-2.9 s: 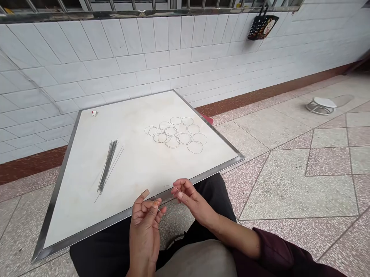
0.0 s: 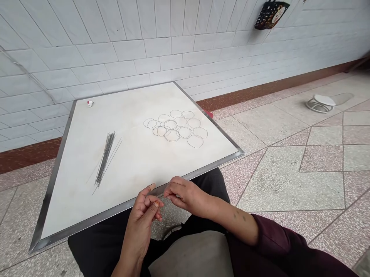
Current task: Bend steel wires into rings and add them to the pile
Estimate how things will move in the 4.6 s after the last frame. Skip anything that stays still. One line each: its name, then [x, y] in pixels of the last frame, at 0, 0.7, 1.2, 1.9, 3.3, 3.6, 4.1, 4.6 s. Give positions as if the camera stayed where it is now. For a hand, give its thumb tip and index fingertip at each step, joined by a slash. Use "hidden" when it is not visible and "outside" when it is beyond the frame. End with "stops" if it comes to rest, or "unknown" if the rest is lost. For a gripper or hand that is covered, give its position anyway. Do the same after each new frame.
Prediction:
thin steel wire ring: [171, 213] [171, 216] [170, 214] [166, 207] [164, 210] [164, 209] [165, 208] [173, 185]
left hand: [159, 199]/[155, 186] [161, 200]/[158, 188] [161, 199]/[156, 188] [152, 197]/[154, 187] [152, 195]/[169, 187] [151, 194]/[168, 186] [153, 194]/[168, 185] [158, 192]/[165, 182]
right hand: [169, 197]/[165, 198] [168, 201]/[166, 202] [170, 201]/[166, 202] [173, 192]/[171, 193] [173, 192]/[166, 193] [173, 192]/[167, 193] [174, 194]/[167, 193] [177, 176]/[173, 173]

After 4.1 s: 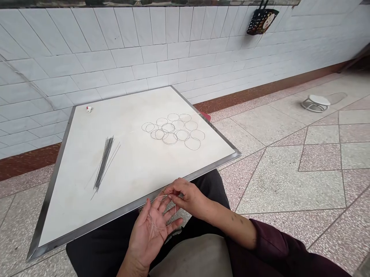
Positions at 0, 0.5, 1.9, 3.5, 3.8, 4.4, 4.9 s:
thin steel wire ring: [162, 211] [171, 188] [178, 151] stops
thin steel wire: [106, 172] [106, 172] [106, 172] [106, 172] [106, 172] [111, 175] [121, 174]
left hand: [151, 197]/[166, 188] [156, 195]/[163, 185] [153, 195]/[162, 188] [94, 231]/[100, 225] [98, 235]/[101, 232] unknown
right hand: [172, 196]/[165, 196] [175, 179]/[171, 176] [179, 143]/[176, 143] [144, 195]/[141, 197] [115, 173]/[111, 173] [118, 172]/[113, 175] [125, 178]/[125, 177]

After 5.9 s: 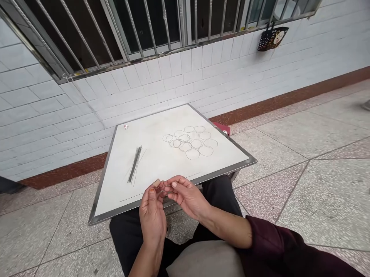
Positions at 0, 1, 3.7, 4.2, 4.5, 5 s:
thin steel wire: [162, 188] [164, 179] [171, 204] [169, 215] [169, 215] [174, 216]
left hand: [152, 188]/[157, 182] [150, 179]/[151, 176] unknown
right hand: [173, 182]/[170, 182] [173, 173]/[170, 176] [177, 196]/[163, 184] [175, 211]/[158, 203] [176, 206]/[163, 199] [176, 204]/[165, 207]

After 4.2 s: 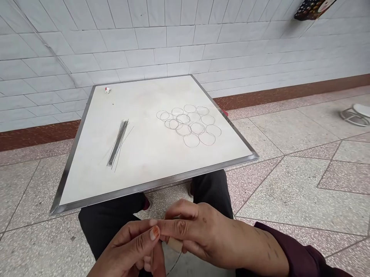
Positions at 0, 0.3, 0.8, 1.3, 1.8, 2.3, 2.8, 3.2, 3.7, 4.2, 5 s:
thin steel wire: [168, 250] [169, 254] [176, 253] [180, 259] [186, 258] [183, 244] [185, 247] [184, 242] [186, 238] [179, 218] [180, 214]
right hand: [177, 241]/[151, 231] [178, 234]/[159, 226] [180, 234]/[162, 237] [177, 239]/[167, 238] [174, 242]/[170, 241] [173, 241]/[170, 218] [175, 229]/[175, 234] [173, 218]/[175, 225] [172, 210]/[179, 219] [178, 182]/[172, 203] [174, 187]/[178, 199]

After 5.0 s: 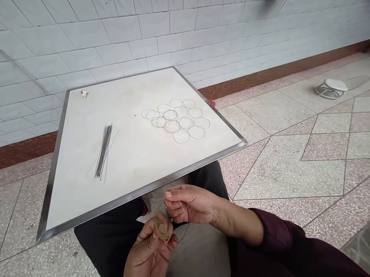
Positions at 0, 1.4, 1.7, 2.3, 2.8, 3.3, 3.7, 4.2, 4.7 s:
thin steel wire: [174, 223] [150, 198] [150, 197] [146, 198] [149, 200] [155, 199] [157, 204] [158, 204] [162, 205]
left hand: [160, 230]/[159, 240] [144, 215]/[141, 218] [145, 212]/[140, 213] [137, 214]/[134, 214] [141, 212]/[138, 212] [143, 211]/[141, 213] [149, 214]/[146, 220] [148, 215]/[145, 215] [154, 215]/[153, 211]
right hand: [164, 196]/[170, 206] [159, 227]/[158, 216] [160, 221]/[163, 215] [166, 207]/[166, 204] [170, 200]/[170, 201] [170, 188]/[167, 195] [171, 188]/[167, 193] [168, 251]/[163, 173] [165, 252]/[164, 170]

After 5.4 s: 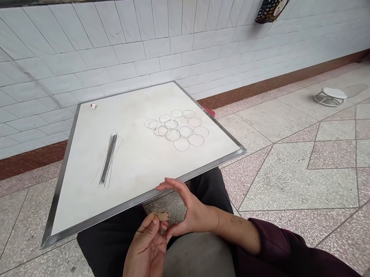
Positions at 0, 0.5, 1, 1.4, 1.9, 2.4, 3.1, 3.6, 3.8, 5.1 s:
thin steel wire: [164, 209] [165, 212] [168, 211] [167, 212] [168, 212] [172, 219] [175, 228] [173, 214] [171, 214] [168, 204]
left hand: [159, 216]/[159, 218] [160, 218]/[159, 219] [158, 219]/[163, 210] [156, 216]/[164, 209] [159, 218]/[166, 206] [158, 220]/[162, 221] [166, 220]/[173, 233] [163, 206]/[165, 216] [164, 205]/[162, 218] [156, 202]/[159, 202]
right hand: [168, 248]/[164, 179] [167, 244]/[164, 182] [169, 246]/[170, 180] [171, 248]/[170, 180] [172, 250]/[170, 181] [185, 244]/[171, 185] [168, 223]/[165, 223] [168, 206]/[166, 206] [167, 206]/[165, 208] [170, 188]/[165, 189]

